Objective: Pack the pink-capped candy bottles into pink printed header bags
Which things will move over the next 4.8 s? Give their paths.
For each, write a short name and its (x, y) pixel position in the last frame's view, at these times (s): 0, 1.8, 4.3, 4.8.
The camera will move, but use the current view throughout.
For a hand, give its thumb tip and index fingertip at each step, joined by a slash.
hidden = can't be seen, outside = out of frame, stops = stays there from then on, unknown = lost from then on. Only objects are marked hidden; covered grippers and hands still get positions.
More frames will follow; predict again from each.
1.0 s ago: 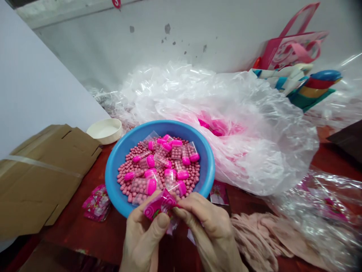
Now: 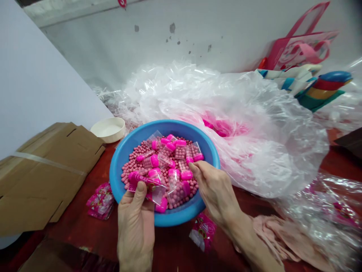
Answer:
pink-capped candy bottle: (179, 193) (162, 199) (167, 195) (168, 188)
right hand: (189, 168)/(190, 179) (163, 217)/(160, 219) (174, 204)/(173, 181) unknown

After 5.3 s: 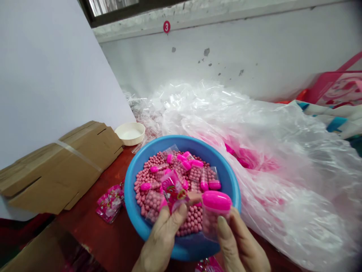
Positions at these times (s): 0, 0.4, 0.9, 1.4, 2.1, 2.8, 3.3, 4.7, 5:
pink printed header bag: (174, 193) (174, 201) (169, 194) (175, 195) (177, 202) (169, 196) (168, 195) (171, 195) (171, 196)
pink-capped candy bottle: (186, 208) (189, 203) hidden hidden hidden hidden hidden (196, 219) (195, 220)
left hand: (183, 203)/(191, 196) (187, 215)/(190, 197) (175, 191)/(173, 189) (179, 198)/(172, 187) (182, 200)/(178, 197) (165, 186)/(163, 187) (163, 186)/(162, 186) (178, 194)/(172, 186) (177, 192)/(173, 186)

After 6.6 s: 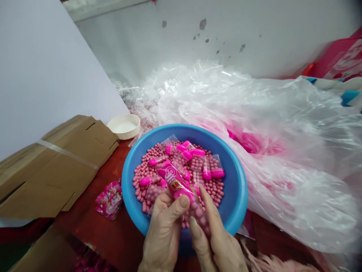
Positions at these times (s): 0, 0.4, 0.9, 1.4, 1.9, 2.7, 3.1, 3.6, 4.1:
pink printed header bag: (176, 184) (177, 180) (176, 179) (172, 178) (177, 186) (177, 181) (178, 180) (174, 182) (181, 178)
pink-capped candy bottle: (195, 210) (194, 208) (190, 203) (187, 206) (192, 211) (189, 205) (190, 204) (188, 205) (193, 202)
right hand: (196, 218)/(201, 183) (195, 213)/(206, 181) (191, 212)/(194, 186) (185, 212)/(183, 197) (186, 215)/(180, 199) (189, 206)/(180, 214) (188, 208)/(184, 199) (185, 206)/(175, 210) (195, 201)/(185, 211)

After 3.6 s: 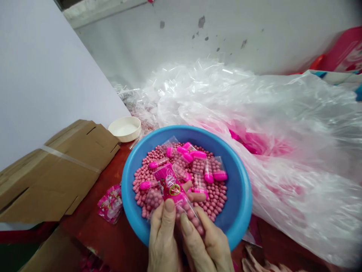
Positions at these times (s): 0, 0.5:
left hand: (169, 197)/(184, 191) (164, 200)/(175, 191)
right hand: (183, 214)/(174, 217) (193, 209)/(184, 219)

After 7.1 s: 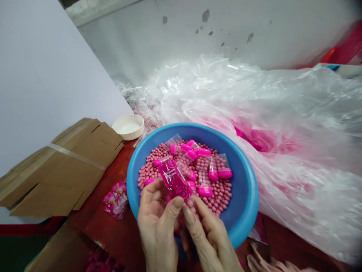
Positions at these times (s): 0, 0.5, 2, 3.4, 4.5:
pink printed header bag: (175, 182) (176, 181) (175, 183) (173, 190) (170, 189)
pink-capped candy bottle: (184, 209) (185, 204) (178, 206) stops
left hand: (178, 192)/(163, 181) (179, 193)/(181, 188) (174, 201)/(172, 195) (165, 198)/(166, 217) (171, 202)/(164, 219)
right hand: (187, 221)/(178, 208) (181, 219)/(184, 193) (176, 214)/(187, 192) (172, 219)/(177, 198) (175, 218)/(177, 196)

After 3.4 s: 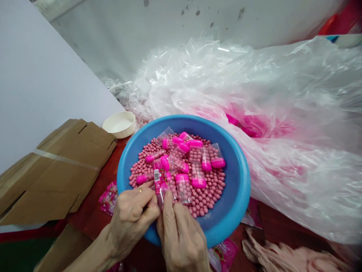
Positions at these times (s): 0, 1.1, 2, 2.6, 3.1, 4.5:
pink printed header bag: (162, 185) (159, 185) (161, 181) (172, 180) (164, 181) (166, 186)
pink-capped candy bottle: (166, 201) (166, 201) (168, 204) (185, 201) (177, 205) (179, 209)
left hand: (152, 195)/(155, 213) (159, 198)/(153, 215) (152, 196)/(152, 226) (176, 204)/(178, 237) (160, 183)/(159, 188) (181, 188)/(187, 177)
right hand: (162, 214)/(167, 193) (166, 213)/(165, 192) (164, 214)/(176, 184) (186, 211)/(199, 183) (174, 218)/(183, 188) (182, 213)/(172, 201)

